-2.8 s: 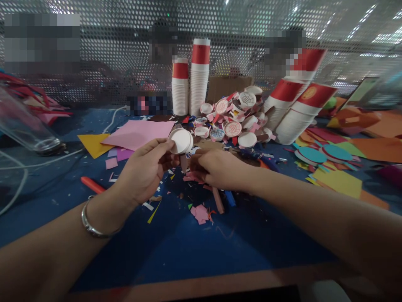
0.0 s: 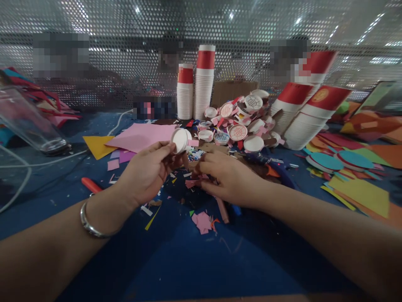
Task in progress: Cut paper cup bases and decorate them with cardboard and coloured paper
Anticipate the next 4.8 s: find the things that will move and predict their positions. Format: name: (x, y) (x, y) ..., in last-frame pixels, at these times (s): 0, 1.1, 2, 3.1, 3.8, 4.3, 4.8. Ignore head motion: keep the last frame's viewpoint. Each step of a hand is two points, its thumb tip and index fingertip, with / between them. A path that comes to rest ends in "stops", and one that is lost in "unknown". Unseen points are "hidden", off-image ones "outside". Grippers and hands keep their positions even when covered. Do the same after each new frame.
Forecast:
white paper cup base with cardboard strip: (180, 140) (182, 147) (187, 151) (191, 157) (193, 160) (192, 157) (193, 157)
left hand: (174, 146)/(177, 145) (176, 149)/(179, 147) (183, 148)/(191, 146) (188, 147)/(189, 150) (192, 150)/(192, 149) (196, 160)/(187, 139) (195, 158)/(191, 145)
right hand: (199, 180)/(196, 180) (203, 173)/(202, 175) (199, 166)/(194, 160) (199, 161)/(207, 155) (203, 148)/(207, 154) (216, 137)/(216, 142) (210, 142)/(212, 148)

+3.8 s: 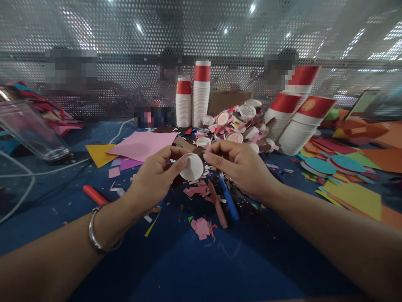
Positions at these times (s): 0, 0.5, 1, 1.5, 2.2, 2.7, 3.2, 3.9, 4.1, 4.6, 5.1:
white paper cup base with cardboard strip: (192, 167) (191, 164) (191, 164) (194, 169) (198, 162) (191, 157) (194, 158) (203, 166) (216, 179) (221, 183) (202, 168)
blue hot glue gun: (276, 175) (276, 175) (276, 175) (276, 175) (276, 175) (276, 175) (276, 175) (295, 162) (284, 154) (249, 153) (254, 146)
left hand: (191, 157)/(191, 157) (194, 167)/(186, 147) (194, 165)/(190, 153) (196, 166)/(189, 147) (201, 170)/(193, 158) (193, 161)/(189, 156) (194, 161)/(190, 156) (200, 165)/(195, 161) (213, 179)/(211, 168) (214, 184)/(209, 177) (199, 166)/(197, 155)
right hand: (201, 155)/(205, 161) (212, 145)/(213, 149) (207, 149)/(209, 156) (209, 151)/(211, 156) (204, 157)/(204, 152) (235, 143)/(236, 149) (277, 184)/(288, 181) (290, 171)/(295, 171) (273, 169)/(289, 179) (235, 163)/(244, 179) (240, 159)/(242, 171)

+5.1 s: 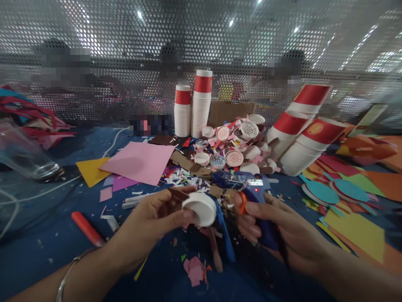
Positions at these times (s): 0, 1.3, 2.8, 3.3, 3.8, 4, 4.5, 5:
white paper cup base with cardboard strip: (200, 210) (190, 199) (189, 197) stops
blue hot glue gun: (259, 211) (259, 202) (256, 205) (260, 201) (255, 200) stops
left hand: (197, 209)/(195, 190) (177, 197)/(186, 192) (177, 197)/(185, 192) (179, 194)/(183, 190) (184, 195)/(185, 192) stops
right hand: (242, 206)/(243, 215) (243, 216)/(233, 217) (244, 217)/(243, 232) (246, 214)/(247, 229) (243, 214)/(244, 228) (244, 213)/(247, 230) stops

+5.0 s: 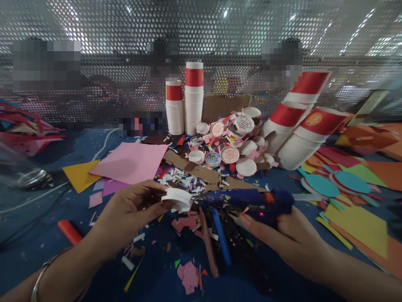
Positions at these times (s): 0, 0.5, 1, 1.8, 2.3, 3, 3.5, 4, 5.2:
white paper cup base with cardboard strip: (178, 199) (173, 190) (157, 177) (168, 187) (169, 188) (182, 207) (183, 211) (186, 216) (188, 224)
blue hot glue gun: (251, 201) (253, 188) (270, 189) (282, 214) stops
small pink paper tab: hidden hidden hidden (192, 273) (189, 232) (203, 211) (201, 212) (197, 219) (201, 219)
left hand: (175, 201)/(175, 195) (168, 191)/(170, 187) (151, 175)/(151, 173) (160, 184)/(162, 187) (161, 185)/(163, 187) (178, 213)/(178, 199) (186, 222)/(179, 214) (188, 230)/(181, 223) (188, 232)/(182, 228)
right hand: (242, 214)/(242, 230) (240, 204)/(254, 223) (266, 199)/(288, 218) (192, 283)/(191, 271) (189, 238)/(186, 242) (201, 214)/(203, 212) (204, 213)/(208, 214) (200, 218)/(204, 217) (198, 219)/(202, 215)

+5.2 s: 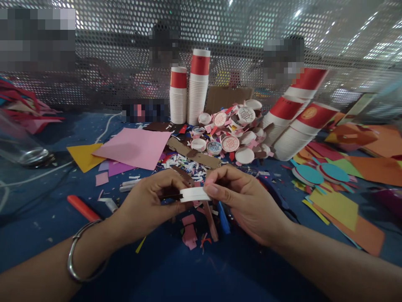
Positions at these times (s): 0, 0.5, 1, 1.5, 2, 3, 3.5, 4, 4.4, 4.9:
white paper cup base with cardboard strip: (195, 195) (192, 192) (179, 167) (182, 170) (181, 169) (186, 177) (183, 173) (188, 180) (191, 192) (191, 202)
small pink paper tab: (207, 189) (206, 186) (190, 159) (193, 162) (193, 162) (195, 167) (192, 162) (200, 176) hidden hidden
small pink paper tab: hidden hidden hidden hidden hidden (189, 202) (191, 201) (201, 191) (200, 196) (199, 203)
left hand: (194, 203)/(188, 199) (193, 199)/(188, 192) (181, 177)/(176, 170) (182, 181)/(178, 173) (182, 181)/(177, 173) (190, 181)/(188, 174) (187, 178)/(189, 172) (182, 185)/(185, 182) (180, 194)/(190, 190) (181, 199)/(187, 204)
right hand: (205, 188)/(208, 186) (210, 177)/(207, 180) (195, 217)/(192, 217) (198, 215)/(196, 219) (197, 215)/(194, 215) (195, 204)/(193, 207) (195, 199)/(194, 195) (207, 193)/(206, 194) (206, 196)/(205, 197) (204, 199)/(203, 205)

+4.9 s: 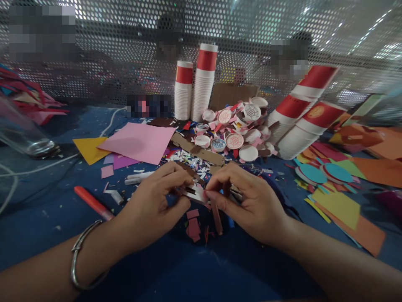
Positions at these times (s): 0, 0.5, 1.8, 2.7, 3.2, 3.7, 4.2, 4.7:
white paper cup base with cardboard strip: (196, 195) (196, 200) (202, 201) (201, 190) (201, 184) (205, 193) (204, 209) (200, 232)
small pink paper tab: hidden hidden hidden (213, 180) (209, 172) hidden hidden hidden
small pink paper tab: (205, 195) (203, 195) (210, 190) (195, 177) (191, 172) (188, 186) hidden hidden
left hand: (187, 192)/(193, 197) (188, 196)/(191, 203) (189, 204)/(199, 202) (197, 195)/(192, 178) (199, 190)/(188, 165) (201, 195)/(196, 185) (206, 208)/(203, 194) (208, 225)/(200, 210)
right hand: (209, 192)/(209, 198) (204, 200)/(204, 191) (210, 199)/(207, 179) (210, 199)/(210, 171) (211, 195)/(211, 169) (213, 192)/(211, 169) (208, 205)/(205, 186) (219, 201)/(212, 204)

